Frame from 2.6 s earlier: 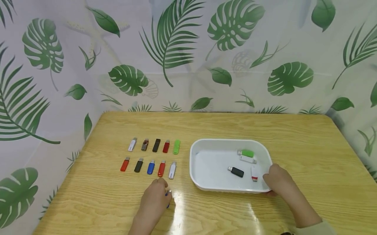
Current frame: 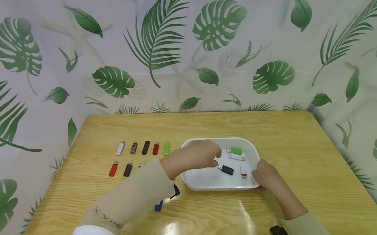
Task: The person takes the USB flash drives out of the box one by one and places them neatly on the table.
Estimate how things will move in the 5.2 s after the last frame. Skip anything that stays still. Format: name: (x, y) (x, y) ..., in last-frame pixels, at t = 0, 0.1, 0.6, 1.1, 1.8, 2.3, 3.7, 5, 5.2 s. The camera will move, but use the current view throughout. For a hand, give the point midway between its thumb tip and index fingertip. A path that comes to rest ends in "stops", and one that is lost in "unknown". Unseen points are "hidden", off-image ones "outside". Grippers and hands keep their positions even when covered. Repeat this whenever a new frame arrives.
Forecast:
white and red USB flash drive: (243, 171) (243, 171) (243, 171) (243, 171) (244, 174) (242, 171) (210, 159) (153, 181) (147, 187)
left hand: (221, 158) (225, 159) (249, 160) (245, 164) (243, 166) (241, 164) (211, 158) (162, 179) (155, 185)

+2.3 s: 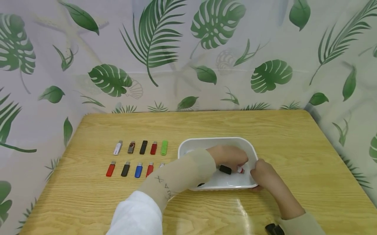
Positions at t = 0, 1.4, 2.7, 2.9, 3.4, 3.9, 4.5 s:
white and red USB flash drive: (240, 170) (208, 159) (151, 181) (145, 187) (141, 196) (144, 197) (143, 200)
left hand: (239, 163) (209, 157) (160, 179) (153, 185) (150, 193) (153, 193) (153, 191)

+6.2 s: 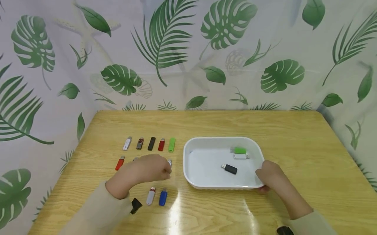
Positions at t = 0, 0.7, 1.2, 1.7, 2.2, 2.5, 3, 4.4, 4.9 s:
white USB flash drive: (241, 156) (241, 156) (241, 156) (241, 156) (241, 156) (241, 156) (244, 159) (227, 158) (221, 154)
left hand: (175, 175) (198, 161) (211, 151) (223, 151) (233, 152) (240, 153) (244, 155) (226, 154) (221, 154)

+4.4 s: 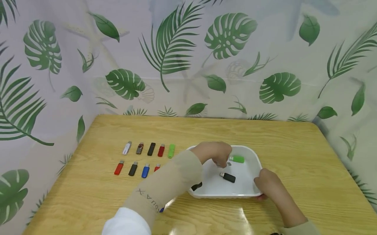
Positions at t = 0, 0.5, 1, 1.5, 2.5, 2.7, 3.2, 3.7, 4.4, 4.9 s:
white USB flash drive: (226, 163) (221, 159) (197, 161) (170, 169) (138, 193) stops
left hand: (226, 160) (220, 159) (199, 163) (176, 170) (149, 188) (148, 190) (147, 191) (151, 184) (173, 172) (194, 162)

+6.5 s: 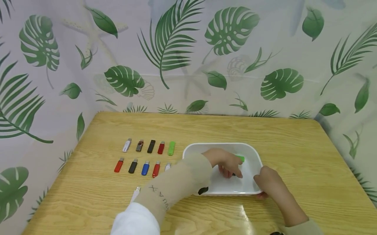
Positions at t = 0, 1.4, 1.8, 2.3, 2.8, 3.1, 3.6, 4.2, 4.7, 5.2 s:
black USB flash drive: (233, 174) (226, 167) (224, 167) (220, 167) (221, 165) (220, 163) (215, 162) (206, 169) (184, 169) (155, 178)
left hand: (242, 168) (228, 157) (221, 163) (226, 164) (226, 162) (227, 159) (221, 159) (209, 166) (189, 169) (162, 179)

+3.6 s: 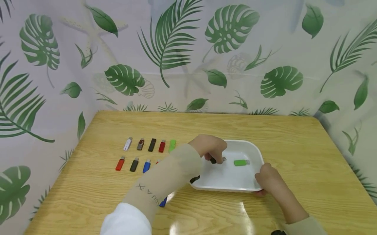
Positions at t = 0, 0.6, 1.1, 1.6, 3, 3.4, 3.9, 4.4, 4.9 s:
black USB flash drive: (216, 160) (207, 167) (185, 167) (156, 176) (125, 187) (125, 188) (124, 191) stops
left hand: (222, 157) (210, 164) (190, 167) (164, 177) (135, 185) (136, 185) (134, 177) (142, 169) (159, 168)

